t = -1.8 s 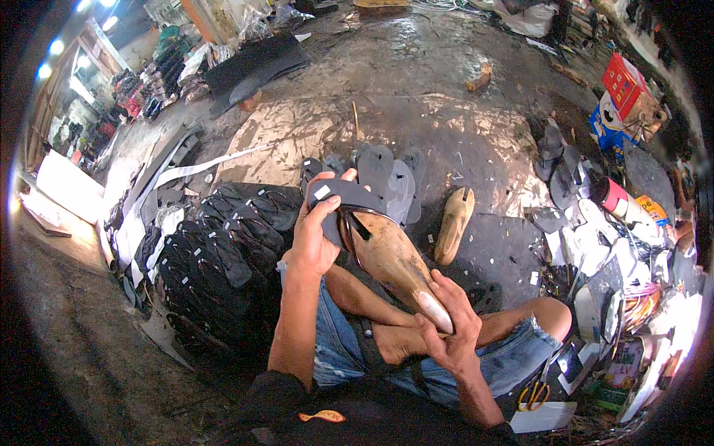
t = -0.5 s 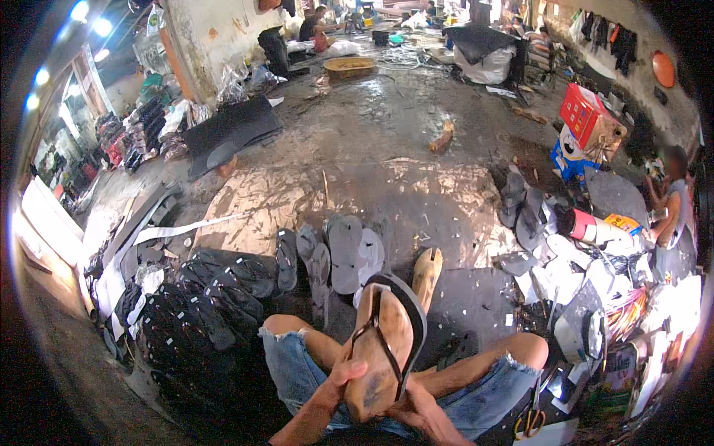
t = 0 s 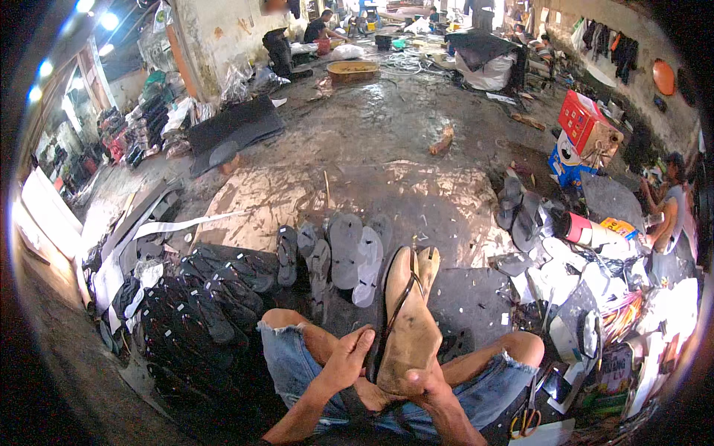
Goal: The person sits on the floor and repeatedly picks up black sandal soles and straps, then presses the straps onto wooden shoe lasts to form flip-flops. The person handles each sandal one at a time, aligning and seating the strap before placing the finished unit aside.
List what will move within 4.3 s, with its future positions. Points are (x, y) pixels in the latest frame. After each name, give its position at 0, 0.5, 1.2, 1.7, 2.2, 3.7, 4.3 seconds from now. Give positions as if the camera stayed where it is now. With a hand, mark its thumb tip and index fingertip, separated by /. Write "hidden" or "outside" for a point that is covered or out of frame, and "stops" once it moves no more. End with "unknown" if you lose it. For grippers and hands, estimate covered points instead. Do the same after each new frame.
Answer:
wooden shoe last: (408, 326) (371, 316) (429, 277) (450, 289) (450, 289) (391, 334) (361, 317)
black flip-flop: (386, 307) (360, 297) (381, 316) (177, 354) (182, 341) stops
black flip-flop: (345, 251) (345, 251) (345, 251) (337, 251) (329, 308) (297, 274) (360, 290)
left hand: (371, 336)/(373, 326) (360, 326)/(387, 320) (374, 359)/(411, 360) (194, 367)/(183, 366) (324, 321)/(304, 288) (264, 257)/(252, 242) (333, 310)/(357, 302)
right hand: (403, 375)/(412, 332) (365, 374)/(403, 311) (401, 319)/(405, 264) (354, 292)/(340, 266) (383, 343)/(393, 323) (425, 353)/(419, 344) (370, 371)/(383, 340)

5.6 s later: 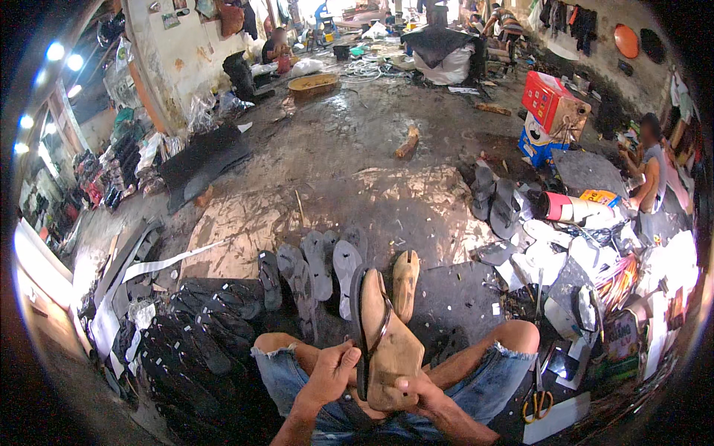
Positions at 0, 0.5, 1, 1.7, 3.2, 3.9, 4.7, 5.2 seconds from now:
wooden shoe last: (388, 343) (366, 336) (417, 335) (437, 289) stops
wooden shoe last: (405, 284) (405, 284) (405, 284) (405, 284) (405, 284) (346, 344) (354, 354) (370, 345)
black flip-flop: (361, 329) (335, 321) (331, 312) (210, 357) (192, 358) stops
black flip-flop: (346, 271) (346, 271) (346, 271) (366, 268) (327, 336) (284, 303) (368, 333) (373, 325)
left hand: (359, 351)/(354, 348) (364, 372)/(379, 355) (315, 312)/(346, 312) (231, 381)/(206, 376) (333, 343)/(322, 317) (272, 286)/(263, 259) (326, 342)/(358, 346) (366, 352)/(339, 332)
right hand: (391, 383)/(383, 360) (368, 397)/(386, 325) (419, 355)/(445, 311) (350, 320)/(366, 299) (372, 317)/(377, 292) (377, 385)/(372, 344) (382, 352)/(374, 362) (380, 364)/(374, 358)

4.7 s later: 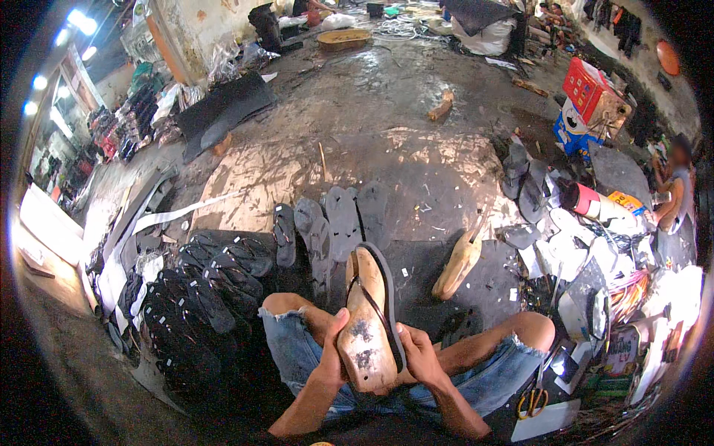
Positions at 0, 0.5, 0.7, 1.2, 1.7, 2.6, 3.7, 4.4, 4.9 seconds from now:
wooden shoe last: (366, 323) (383, 315) (386, 304) (373, 308) (376, 341) (427, 272) (427, 272) (427, 272) (414, 286)
black flip-flop: (385, 303) (390, 295) (382, 285) (351, 290) (312, 265) (167, 348) (183, 346) stops
black flip-flop: (320, 251) (320, 251) (320, 251) (320, 251) (325, 252) (332, 255) (370, 332) (362, 321) (323, 272)
left hand: (340, 310)/(372, 317) (382, 326)/(354, 299) (382, 313)/(370, 296) (373, 352)/(376, 328) (287, 283)/(290, 274) (182, 362)/(179, 364) (368, 335)/(364, 319) (343, 315)/(353, 308) (295, 244)/(312, 221)
right hand: (396, 326)/(385, 334) (391, 337)/(385, 328) (363, 376)/(409, 305) (366, 382)/(408, 297) (375, 369)/(407, 319) (339, 285)/(351, 278) (387, 335)/(386, 307) (389, 325)/(357, 287) (414, 294)/(428, 272)

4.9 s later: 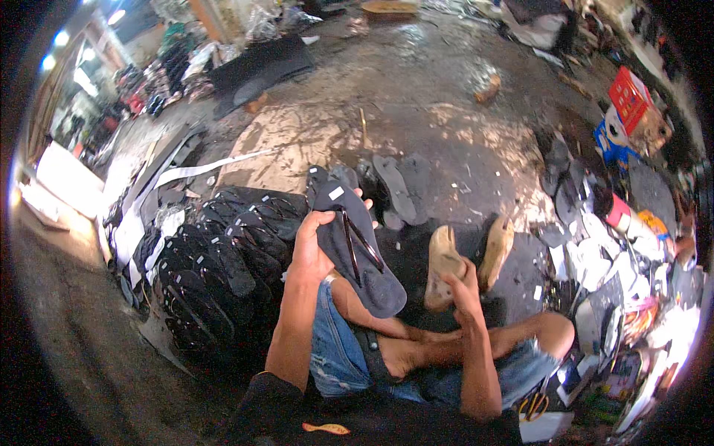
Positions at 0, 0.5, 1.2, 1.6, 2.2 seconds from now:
wooden shoe last: (443, 268) (388, 292) (387, 297) (407, 305) (440, 296)
black flip-flop: (355, 243) (344, 235) (409, 279) (435, 292) (415, 285)
left hand: (330, 211)/(349, 188) (343, 220)/(339, 186) (356, 284)/(386, 287) (396, 332)/(387, 284) (396, 303)/(400, 305)
right hand: (443, 276)/(458, 255) (402, 347)/(413, 301) (410, 306)/(398, 313) (396, 334)/(378, 332) (440, 348)/(419, 314)

